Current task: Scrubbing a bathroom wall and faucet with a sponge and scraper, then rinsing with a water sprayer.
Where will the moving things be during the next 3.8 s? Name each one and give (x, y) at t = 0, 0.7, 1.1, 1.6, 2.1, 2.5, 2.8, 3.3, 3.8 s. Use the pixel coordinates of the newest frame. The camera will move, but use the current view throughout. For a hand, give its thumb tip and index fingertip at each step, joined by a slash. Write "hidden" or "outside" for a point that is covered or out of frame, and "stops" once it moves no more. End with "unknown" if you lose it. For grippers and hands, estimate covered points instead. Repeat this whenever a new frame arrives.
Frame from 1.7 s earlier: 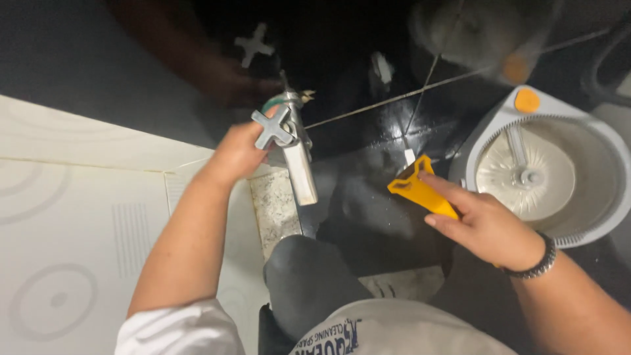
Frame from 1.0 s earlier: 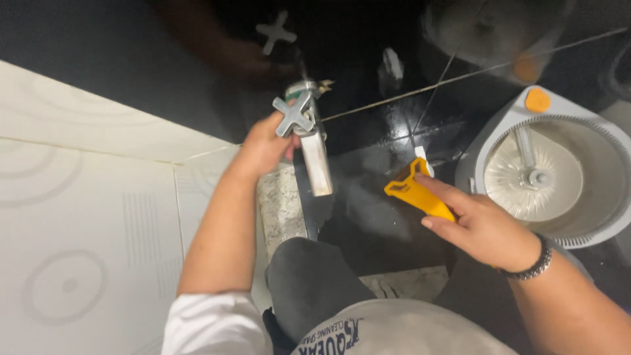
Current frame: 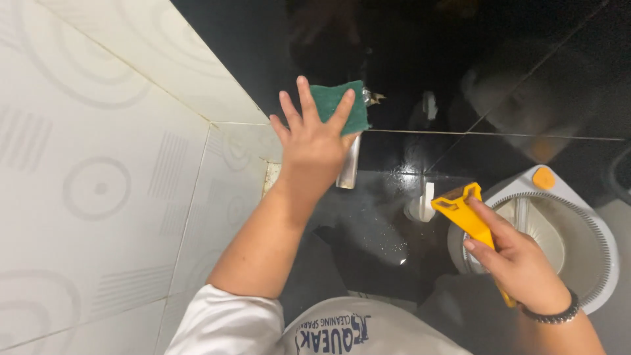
green scouring pad: (340, 106) (369, 122) (381, 123) (375, 111) (377, 122) (344, 119) (345, 113) (339, 111) (307, 118)
yellow scraper: (472, 223) (471, 220) (460, 217) (442, 219) (442, 216) (453, 218) (447, 223) (454, 225) (442, 219)
left hand: (358, 137)/(349, 91) (380, 175)/(359, 98) (386, 177)/(376, 102) (377, 164)/(359, 91) (381, 176)/(366, 102) (354, 155)/(332, 101) (350, 125)/(345, 107) (350, 125)/(335, 112) (322, 132)/(304, 109)
right hand: (468, 245)/(471, 202) (465, 242)/(470, 202) (456, 241)/(459, 200) (443, 247)/(445, 200) (438, 240)/(442, 196) (449, 243)/(454, 199) (444, 249)/(447, 204) (450, 251)/(454, 207) (439, 245)/(442, 201)

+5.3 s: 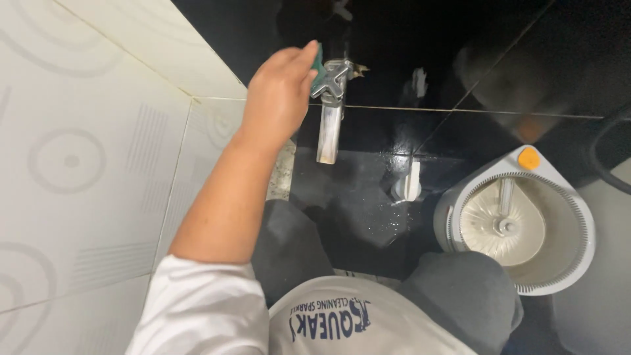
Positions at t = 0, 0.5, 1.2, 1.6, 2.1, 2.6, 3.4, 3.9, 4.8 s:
green scouring pad: (317, 67) (313, 52) (289, 101) (326, 129) (303, 30) (307, 38) (332, 45) (340, 65) (339, 64)
left hand: (308, 66)/(308, 39) (314, 49)/(327, 30) (287, 99)/(291, 82) (314, 133)/(312, 109) (325, 85)/(321, 67) (322, 86)/(315, 67) (327, 88)/(319, 66) (331, 85)/(330, 64) (321, 85)/(323, 74)

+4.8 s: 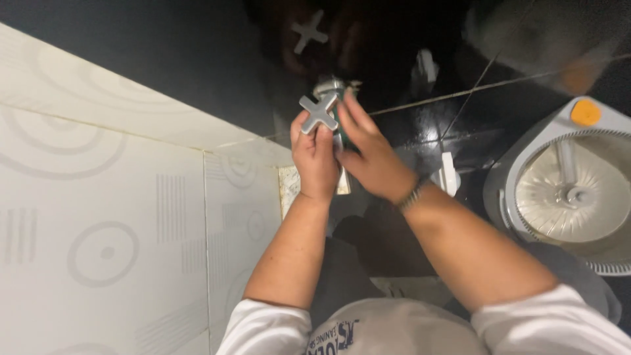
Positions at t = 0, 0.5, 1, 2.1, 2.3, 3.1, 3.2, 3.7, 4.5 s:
green scouring pad: (340, 102) (351, 112) (356, 115) (371, 97) (361, 114) (355, 130) (357, 125) (353, 115) (360, 145)
left hand: (327, 126)/(326, 112) (330, 121)/(326, 102) (328, 123)/(326, 105) (337, 128)/(339, 112) (339, 120)/(346, 110) (327, 124)/(340, 118) (328, 124)/(338, 117) (325, 122)/(333, 113) (329, 124)/(339, 117)
right hand: (347, 154)/(338, 108) (344, 138)/(352, 100) (361, 128)/(356, 106) (380, 125)/(374, 103) (365, 145)/(366, 104) (373, 109)/(338, 112) (373, 106)/(341, 120) (362, 133)/(356, 130) (379, 166)/(365, 152)

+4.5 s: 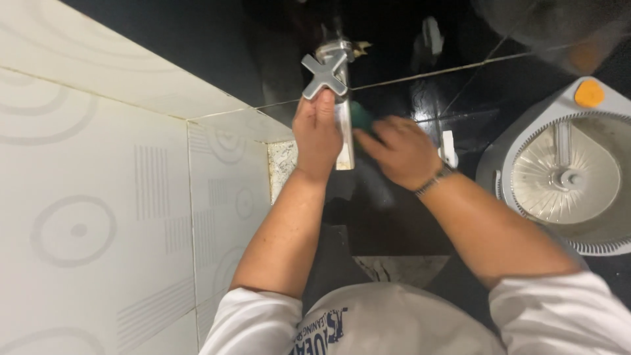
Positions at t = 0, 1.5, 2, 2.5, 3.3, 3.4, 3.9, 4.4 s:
green scouring pad: (361, 118) hidden hidden (382, 119) hidden hidden hidden (410, 138)
left hand: (329, 94)/(339, 86) (319, 94)/(327, 84) (334, 92)/(338, 80) (337, 133)/(347, 115) (351, 128)/(346, 109) (349, 127)/(344, 108) (341, 127)/(334, 106) (360, 132)/(350, 99)
right hand: (380, 142)/(366, 127) (350, 120)/(334, 117) (352, 115)/(338, 118) (374, 131)/(381, 102) (392, 162)/(401, 140) (403, 179)/(401, 152) (385, 186)/(360, 165) (442, 173)/(413, 154)

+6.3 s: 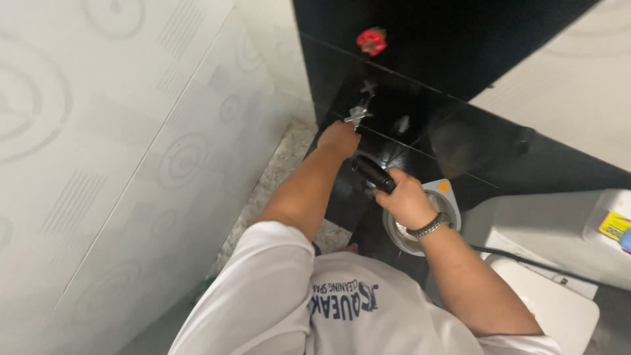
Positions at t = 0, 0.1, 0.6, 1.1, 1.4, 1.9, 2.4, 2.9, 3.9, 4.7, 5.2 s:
black water sprayer with hose: (374, 174) (365, 164) (325, 147) (299, 145) (334, 131) (578, 130) outside hidden hidden (416, 72) outside
left hand: (354, 138)/(355, 135) (337, 134)/(337, 128) (297, 103)/(297, 106) (296, 100)/(301, 109) (283, 117)/(287, 123) (258, 143)/(259, 144) (266, 181)/(263, 182) (261, 193)/(259, 196) (258, 197)/(255, 198) (224, 217)/(221, 218) (235, 235)/(233, 234)
right hand: (378, 193)/(384, 176) (367, 184)/(374, 169) (328, 165)/(336, 149) (304, 161)/(310, 146) (340, 147)/(352, 126) (545, 161)/(572, 148) outside outside unknown

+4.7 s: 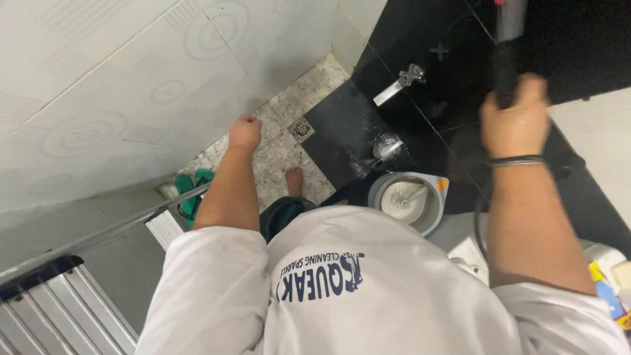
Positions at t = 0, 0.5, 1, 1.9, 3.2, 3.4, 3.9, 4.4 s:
black water sprayer with hose: (506, 71) outside (493, 25) (425, 98) (385, 81) (400, 105) (403, 111) (438, 122)
left hand: (257, 119)/(253, 119) (255, 142)/(252, 141) (243, 149)/(239, 150) (265, 155)/(261, 150) (259, 137)/(257, 132) (262, 128)/(259, 123) (285, 85)/(284, 85) (303, 70)/(304, 70)
right hand: (499, 101)/(524, 83) outside unknown

